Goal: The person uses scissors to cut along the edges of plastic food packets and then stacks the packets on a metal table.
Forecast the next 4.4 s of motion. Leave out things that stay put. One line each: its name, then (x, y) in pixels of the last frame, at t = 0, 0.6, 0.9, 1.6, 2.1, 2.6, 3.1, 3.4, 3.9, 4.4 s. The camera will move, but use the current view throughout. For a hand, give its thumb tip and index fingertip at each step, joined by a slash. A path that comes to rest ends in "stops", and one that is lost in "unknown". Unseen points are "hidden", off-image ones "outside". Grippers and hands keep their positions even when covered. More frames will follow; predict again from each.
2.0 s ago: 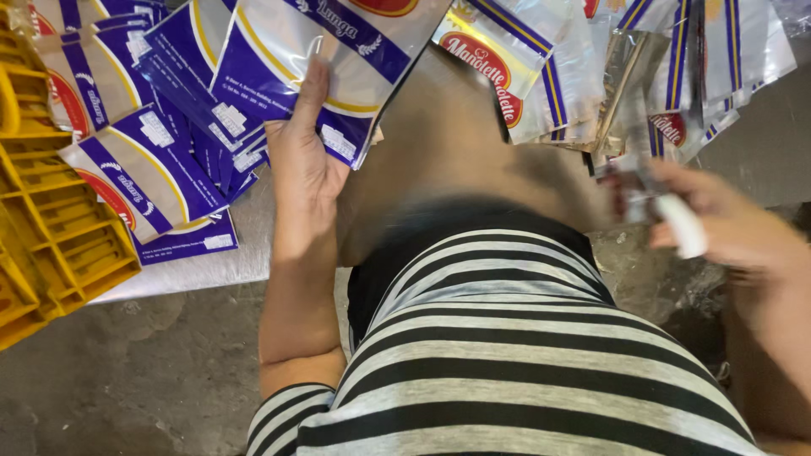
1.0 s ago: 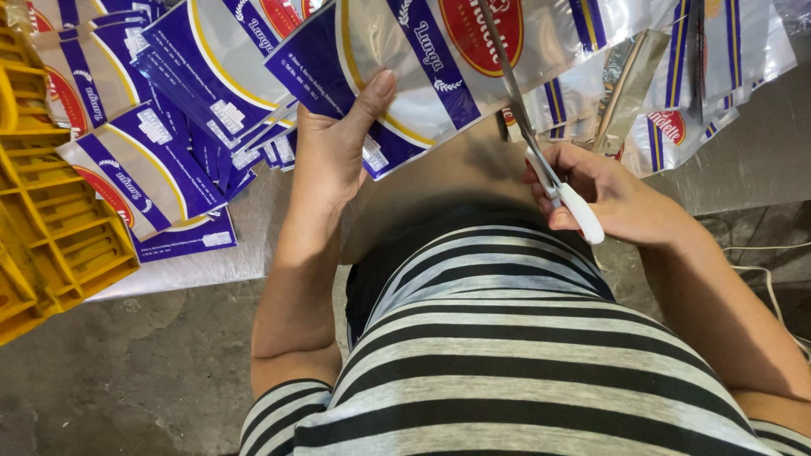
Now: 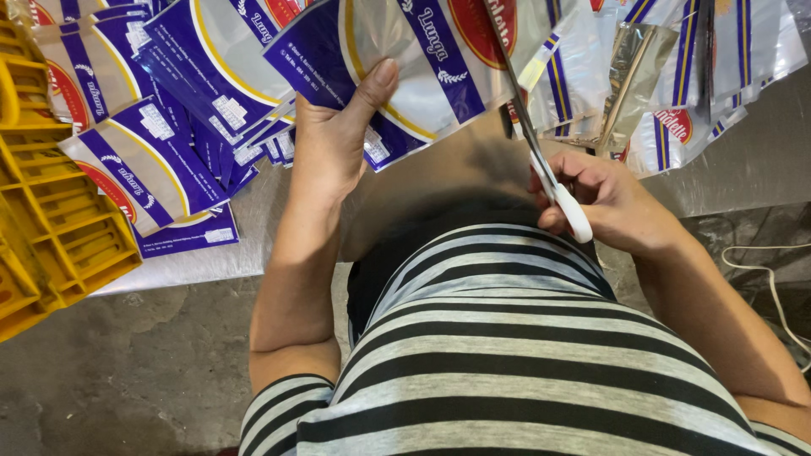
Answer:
scissors with white and red handles: (532, 142) (536, 144) (533, 150) (542, 156) (548, 148) (682, 114) (785, 114) (766, 112) hidden hidden
bunch of blue and clear Manolette packets: (405, 66) (422, 76) (423, 77) (447, 92) (459, 108) (218, 58) (219, 42) stops
left hand: (387, 75)/(385, 54) (412, 89)/(410, 69) (412, 88)/(413, 75) (437, 105)/(438, 91) (449, 123)/(455, 116) (234, 65)/(168, 47) (302, 66)/(238, 11) (481, 97)/(476, 54) outside outside
right hand: (545, 217)/(534, 188) (538, 222)/(529, 185) (535, 224)/(520, 186) (539, 210)/(524, 176) (534, 198)/(533, 175) (637, 161)/(661, 129) (734, 160)/(781, 137) (750, 146)/(783, 121) outside outside

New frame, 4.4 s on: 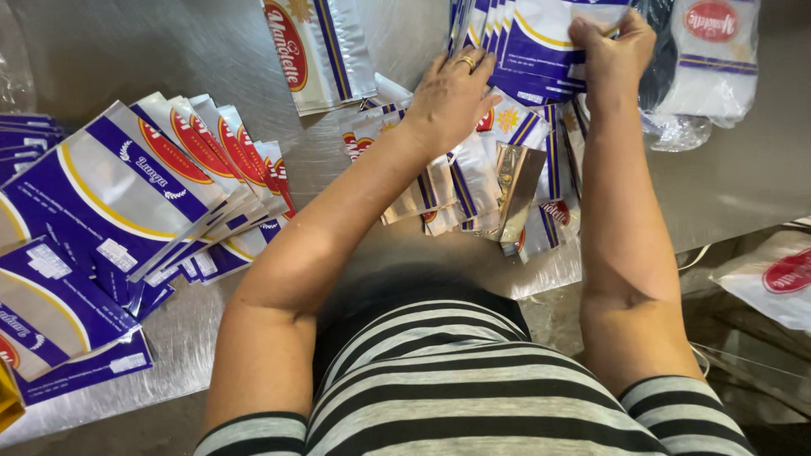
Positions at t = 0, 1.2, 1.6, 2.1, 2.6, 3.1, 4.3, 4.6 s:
bunch of blue and clear Manolette packets: (558, 38) (472, 158) (404, 268) (423, 281) (408, 275) (420, 267) stops
left hand: (501, 99)/(493, 55) (371, 195)/(334, 147) (340, 283)/(337, 269) (335, 300)/(352, 283) (359, 300)/(366, 284) (355, 289)/(353, 271) (361, 284)/(364, 270) (364, 281)/(363, 272)
right hand: (574, 21)/(587, 15) (572, 188)/(560, 158) (450, 283)/(450, 254) (471, 274)/(471, 252) (459, 276)/(453, 262) (475, 264)/(471, 250) (463, 262)/(455, 242) (462, 263)/(455, 244)

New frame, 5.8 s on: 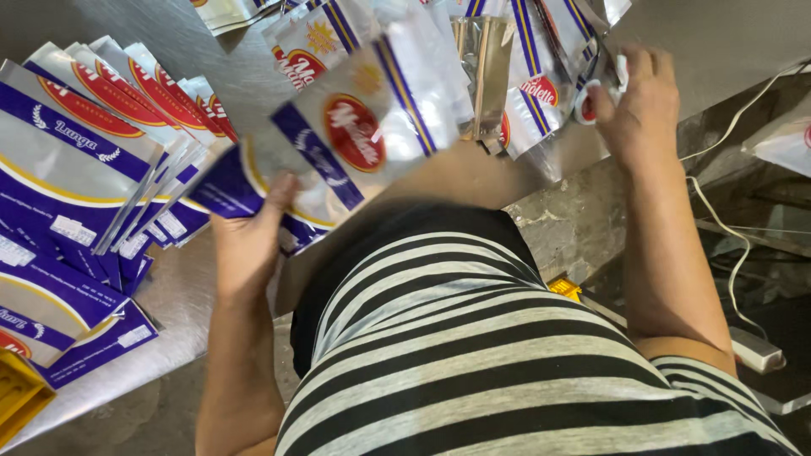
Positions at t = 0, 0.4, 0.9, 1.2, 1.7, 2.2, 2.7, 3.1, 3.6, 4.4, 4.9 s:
scissors with white and red handles: (603, 66) (619, 68) (679, 80) (530, 169) (430, 168) (424, 163) (422, 158) (423, 158) (423, 161) (432, 168) (436, 170)
bunch of blue and clear Manolette packets: (332, 146) (297, 125) (226, 113) (204, 120) (288, 108) (287, 109) (285, 109) (269, 126) (293, 131) (334, 144) (333, 141)
left hand: (290, 181)/(280, 164) (258, 171)/(246, 155) (202, 158)/(182, 136) (188, 146)/(166, 122) (252, 151)/(233, 124) (255, 153)/(239, 125) (252, 149)/(237, 125) (252, 146)/(242, 124) (280, 154)/(275, 133) (325, 166)/(323, 150) (325, 163)/(328, 153)
right hand: (590, 91)/(615, 54) (606, 117)/(658, 77) (648, 106)/(668, 81) (554, 226)/(507, 172) (461, 240)/(434, 194) (457, 236)/(443, 193) (448, 229)/(451, 201) (447, 228)/(452, 203) (448, 230)/(439, 196) (446, 233)/(422, 187) (434, 221)/(437, 194)

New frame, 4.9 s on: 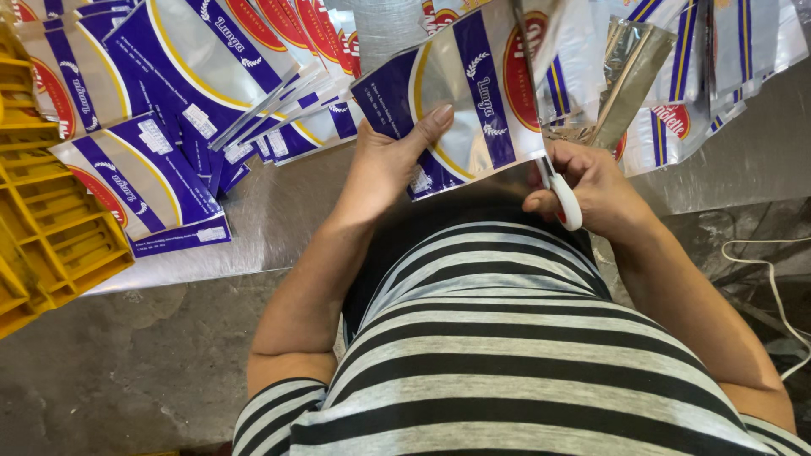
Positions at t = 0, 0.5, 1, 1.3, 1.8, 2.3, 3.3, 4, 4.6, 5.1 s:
scissors with white and red handles: (545, 155) (652, 130) (753, 99) (764, 88) stops
bunch of blue and clear Manolette packets: (454, 99) (324, 66) (180, 47) (193, 49) stops
bunch of blue and clear Manolette packets: hidden hidden hidden hidden outside outside outside outside (569, 72) (492, 153)
loose blue and clear Manolette packets: hidden hidden hidden hidden outside outside outside outside (574, 40) (574, 40)
left hand: (445, 115)/(448, 108) (328, 79)/(316, 47) (191, 80)/(61, 43) (388, 22)/outside outside outside outside outside (459, 114)/(454, 68) (423, 174)/(422, 162)
right hand: (523, 205)/(531, 181) (609, 206)/(610, 150) (731, 162)/(780, 128) (750, 67)/(791, 43) outside outside outside outside (662, 107)/(635, 77) (530, 183)/(534, 154)

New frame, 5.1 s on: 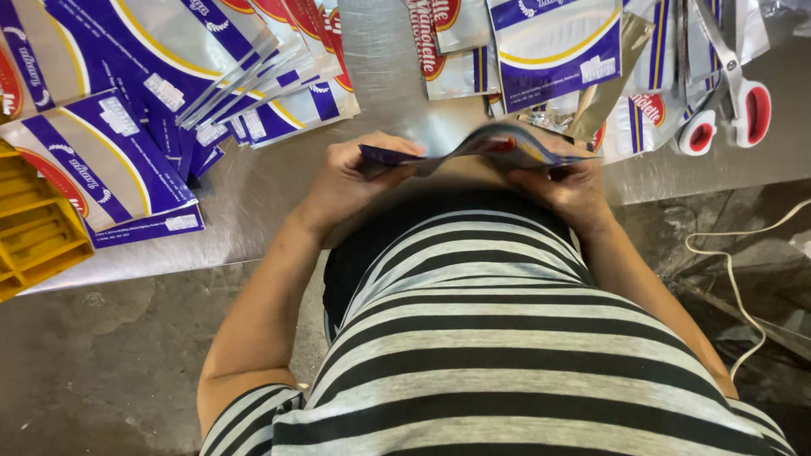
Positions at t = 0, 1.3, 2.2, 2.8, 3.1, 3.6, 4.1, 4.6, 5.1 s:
scissors with white and red handles: (730, 82) (730, 82) (730, 82) (730, 82) (730, 82) (733, 101) (733, 95) (656, 165) (528, 127)
bunch of blue and clear Manolette packets: (479, 149) (495, 144) (496, 151) (480, 155) (463, 128) (421, 84) (381, 43) (311, 28) (398, 14)
left hand: (409, 169)/(409, 157) (419, 155)/(423, 126) (425, 151)/(426, 135) (428, 149)/(427, 134) (413, 136)/(411, 122) (368, 105)/(360, 88) (338, 70)/(320, 44) (285, 19)/outside (356, 18)/outside
right hand: (515, 181)/(521, 152) (534, 172)/(536, 139) (540, 165)/(537, 130) (537, 166)/(536, 135) (607, 135)/(608, 108) (695, 153)/(753, 119) (727, 145)/(762, 115) (660, 211)/(634, 146) (538, 211)/(512, 156)

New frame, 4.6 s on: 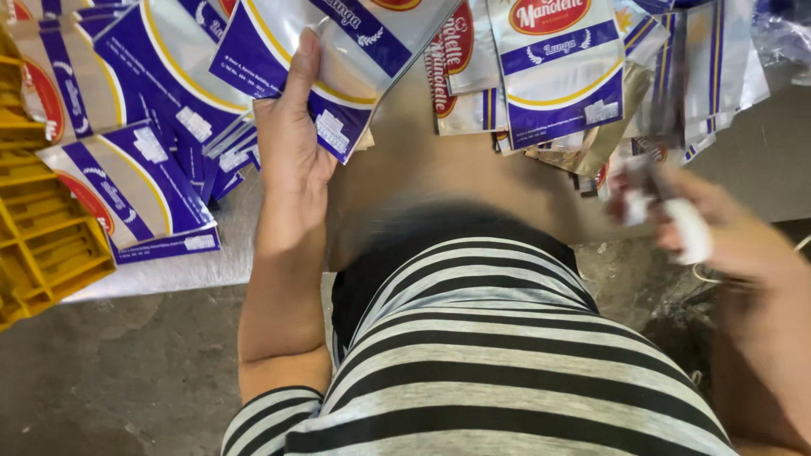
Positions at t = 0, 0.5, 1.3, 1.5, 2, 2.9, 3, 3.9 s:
scissors with white and red handles: (653, 190) (527, 151) (529, 148) (529, 146) (527, 141) (525, 148) (524, 149) (532, 162)
bunch of blue and clear Manolette packets: (329, 53) (411, 45) (423, 58) (423, 59) (419, 53) (434, 66) (433, 67) (455, 98)
left hand: (306, 45)/(301, 23) (372, 47)/(366, 25) (382, 54)/(380, 32) (382, 54)/(382, 35) (379, 53)/(377, 33) (400, 67)/(400, 53) (400, 66)/(400, 53) (433, 99)/(436, 88)
right hand: (657, 235)/(633, 172) (537, 231)/(514, 177) (539, 225)/(522, 177) (537, 226)/(522, 179) (533, 223)/(530, 192) (526, 222)/(514, 186) (527, 221)/(518, 188) (530, 220)/(513, 182)

